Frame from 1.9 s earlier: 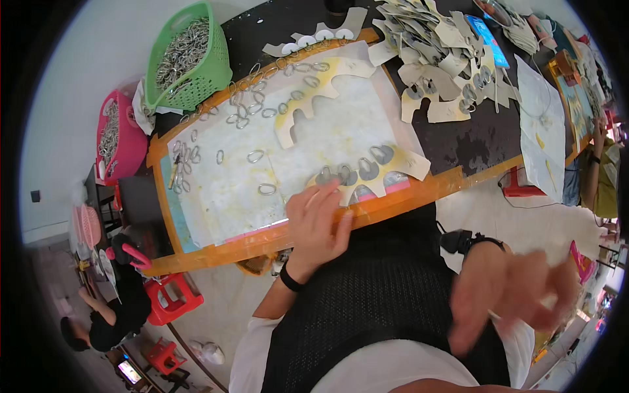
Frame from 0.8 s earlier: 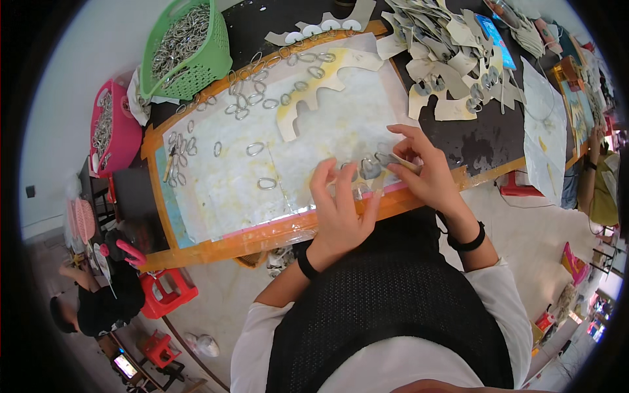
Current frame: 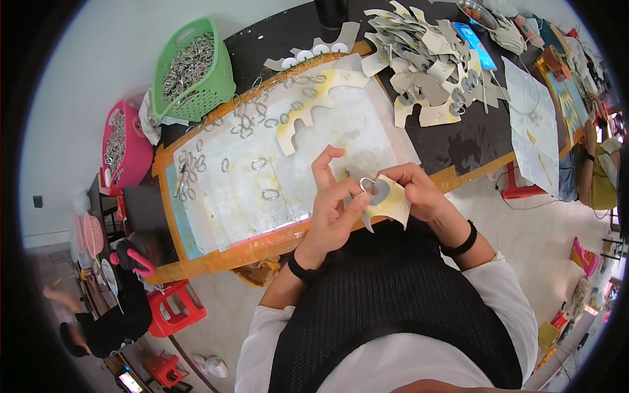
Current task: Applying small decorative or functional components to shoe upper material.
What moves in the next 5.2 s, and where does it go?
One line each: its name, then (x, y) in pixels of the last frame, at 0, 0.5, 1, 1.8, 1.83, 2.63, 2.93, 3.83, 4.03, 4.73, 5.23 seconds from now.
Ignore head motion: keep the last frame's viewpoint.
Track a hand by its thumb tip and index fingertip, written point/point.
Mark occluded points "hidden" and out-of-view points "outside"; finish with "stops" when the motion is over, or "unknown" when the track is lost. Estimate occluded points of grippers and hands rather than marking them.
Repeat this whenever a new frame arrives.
cream shoe upper strip with metal rings: (383, 198) (369, 202) (359, 110) (393, 89) stops
cream shoe upper strip with metal rings: (310, 100) (310, 100) (310, 100) (325, 108) (325, 106) (333, 174) (333, 178) (334, 181) (337, 180) (333, 186) (374, 192)
left hand: (369, 195)/(369, 202) (363, 199)/(366, 193) (268, 198)/(284, 158) (330, 198)/(326, 183) (331, 198)/(327, 183) (352, 185)/(357, 188) (354, 192)/(354, 189) (355, 199)/(338, 175) (360, 203)/(343, 177) (382, 191)/(382, 162) (383, 192)/(385, 189)
right hand: (389, 189)/(376, 192) (382, 204)/(372, 189) (439, 111)/(416, 105) (351, 78)/(350, 68) (352, 76)/(351, 69) (373, 192)/(370, 163) (373, 177)/(367, 167) (366, 183)/(365, 177) (368, 182)/(368, 178) (395, 182)/(395, 177) (404, 186)/(395, 175)

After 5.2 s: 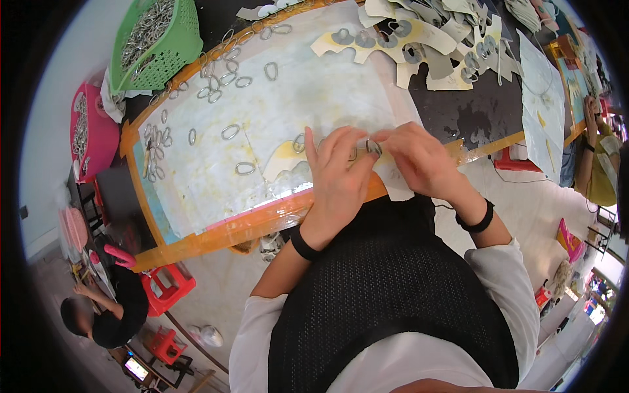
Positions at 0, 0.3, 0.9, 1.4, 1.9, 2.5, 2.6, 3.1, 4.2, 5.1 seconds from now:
cream shoe upper strip with metal rings: (360, 157) (346, 151) (359, 152) (356, 153) (370, 159) (366, 158) (365, 157) (335, 146) (390, 203) (348, 160)
left hand: (371, 158)/(373, 154) (371, 161)/(373, 156) (370, 163)/(379, 151) (371, 164)/(371, 160) (359, 156)/(375, 143) (362, 157)/(363, 153) (360, 157)/(360, 153) (357, 180)/(365, 162) (383, 202)/(373, 197) (350, 161)/(353, 145)
right hand: (395, 152)/(386, 141) (392, 154)/(379, 142) (399, 159)/(380, 144) (405, 163)/(392, 146) (398, 166)/(387, 144) (395, 161)/(386, 141) (393, 161)/(384, 143) (383, 176)/(384, 163) (404, 182)/(388, 134) (367, 163)/(363, 165)

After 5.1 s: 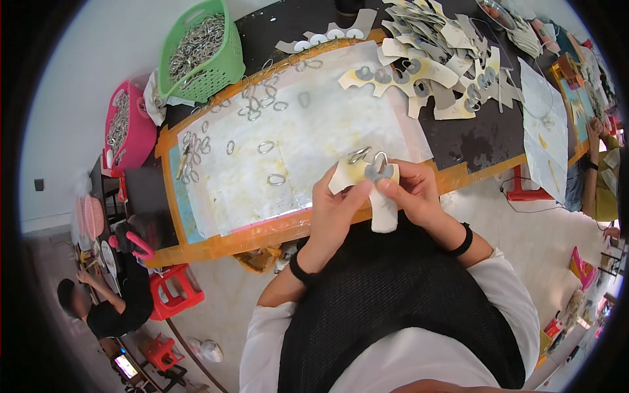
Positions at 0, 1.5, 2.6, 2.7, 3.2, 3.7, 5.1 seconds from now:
cream shoe upper strip with metal rings: (366, 179) (349, 173) (365, 186) (373, 185) (382, 187) stops
left hand: (368, 180)/(370, 166) (353, 184)/(349, 174) (365, 193)/(354, 163) (380, 190)/(373, 158) (378, 188)/(384, 183) (375, 189)/(377, 187) (368, 195)/(383, 178)
right hand: (382, 182)/(378, 184) (371, 172)/(367, 161) (391, 181)/(393, 176) (391, 182)/(392, 177) (400, 193)/(394, 183) (404, 194)/(393, 183) (397, 200)/(395, 182)

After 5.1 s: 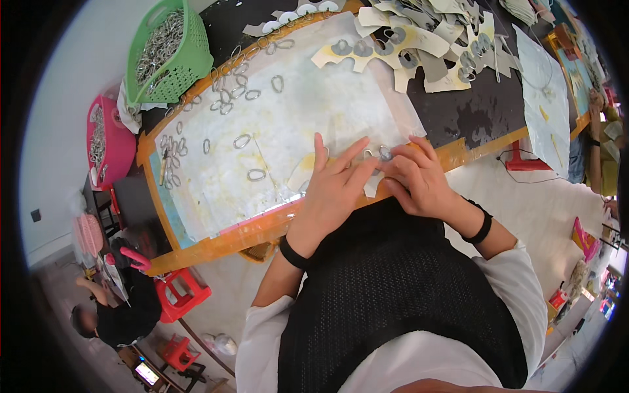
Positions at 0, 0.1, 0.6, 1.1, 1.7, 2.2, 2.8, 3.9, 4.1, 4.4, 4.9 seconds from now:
cream shoe upper strip with metal rings: (371, 171) (373, 171) (366, 170) (365, 172) (368, 171) (361, 171) (365, 169) (348, 169) (348, 176) (343, 169) (347, 166)
left hand: (361, 178)/(375, 159) (360, 178)/(370, 161) (359, 175)/(360, 171) (355, 174)/(367, 160) (358, 173)/(364, 161) (351, 181)/(357, 163) (357, 190)/(363, 176) (345, 171)/(348, 193) (342, 174)/(354, 187) (343, 170)/(348, 182) (370, 178)/(365, 161)
right hand: (392, 182)/(388, 163) (391, 177)/(386, 161) (385, 177)/(382, 162) (385, 182)/(375, 171) (387, 180)/(379, 163) (379, 178)/(376, 169) (384, 179)/(385, 171) (369, 182)/(374, 181) (367, 185)/(373, 189) (374, 177)/(376, 179) (369, 169)/(385, 176)

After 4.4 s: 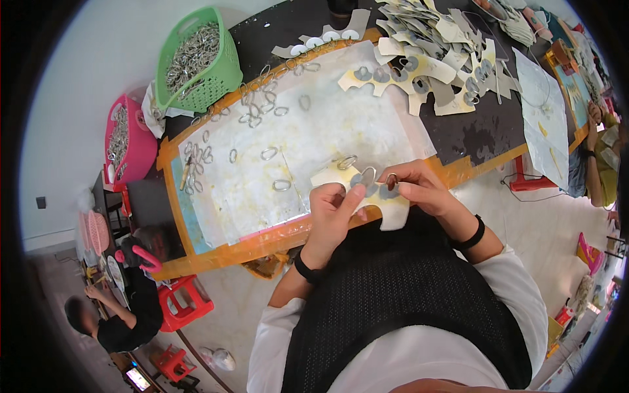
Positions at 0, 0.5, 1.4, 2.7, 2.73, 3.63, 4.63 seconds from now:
cream shoe upper strip with metal rings: (360, 185) (363, 182) (362, 172) (357, 173) (356, 173) (352, 173) (366, 202)
left hand: (360, 186)/(363, 198) (384, 193)/(380, 179) (349, 175)/(349, 158) (348, 172)/(345, 174) (347, 172)/(344, 174) (343, 171)/(335, 163) (338, 212)/(321, 194)
right hand: (388, 192)/(390, 195) (384, 185)/(397, 192) (403, 192)/(388, 176) (376, 158)/(377, 155) (376, 154)/(378, 152) (371, 171)/(378, 158) (373, 195)/(366, 189)

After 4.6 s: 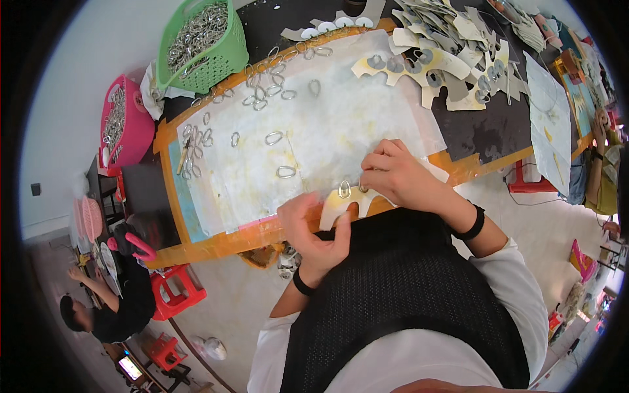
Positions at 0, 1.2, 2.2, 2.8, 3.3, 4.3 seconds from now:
left hand: (342, 202)/(326, 183) (362, 194)/(362, 193) (362, 195)/(365, 193) (365, 194)/(364, 194) (366, 195)/(371, 190) (355, 193)/(360, 172)
right hand: (378, 186)/(371, 180) (392, 192)/(383, 183) (384, 193)/(376, 178) (389, 197)/(377, 187) (390, 196)/(374, 184) (384, 195)/(377, 176)

